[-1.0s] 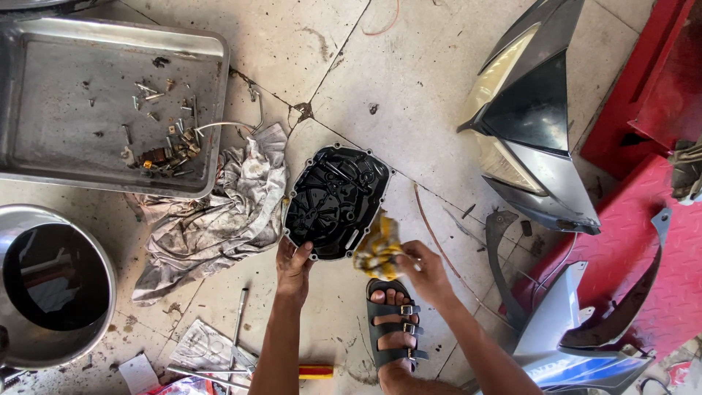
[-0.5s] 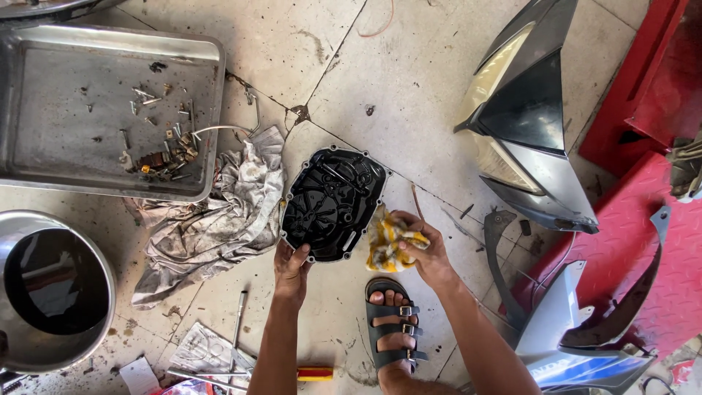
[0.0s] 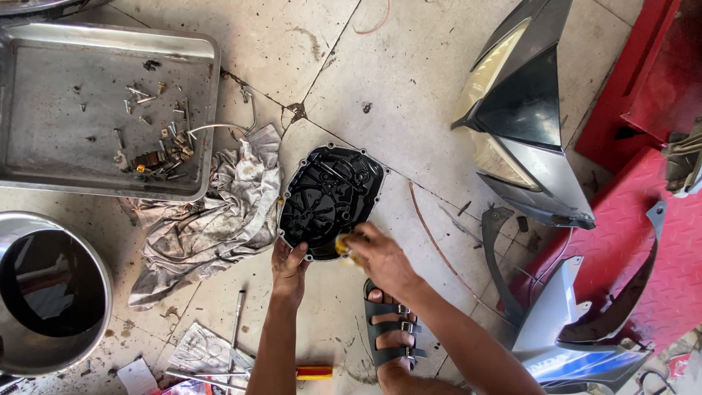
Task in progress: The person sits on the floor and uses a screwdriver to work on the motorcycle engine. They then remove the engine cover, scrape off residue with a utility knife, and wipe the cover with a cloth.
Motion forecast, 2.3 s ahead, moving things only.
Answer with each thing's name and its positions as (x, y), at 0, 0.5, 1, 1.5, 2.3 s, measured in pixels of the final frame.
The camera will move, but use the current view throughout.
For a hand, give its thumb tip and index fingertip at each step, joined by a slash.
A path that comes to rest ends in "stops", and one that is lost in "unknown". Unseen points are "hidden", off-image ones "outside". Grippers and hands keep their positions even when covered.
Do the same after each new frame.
yellow and white cloth: (348, 248) (364, 224) (363, 249) (375, 238) (365, 254)
right hand: (354, 246)/(347, 240) (364, 232)/(358, 227) (348, 260)/(345, 249) (364, 249)/(355, 241) (358, 265)/(359, 253)

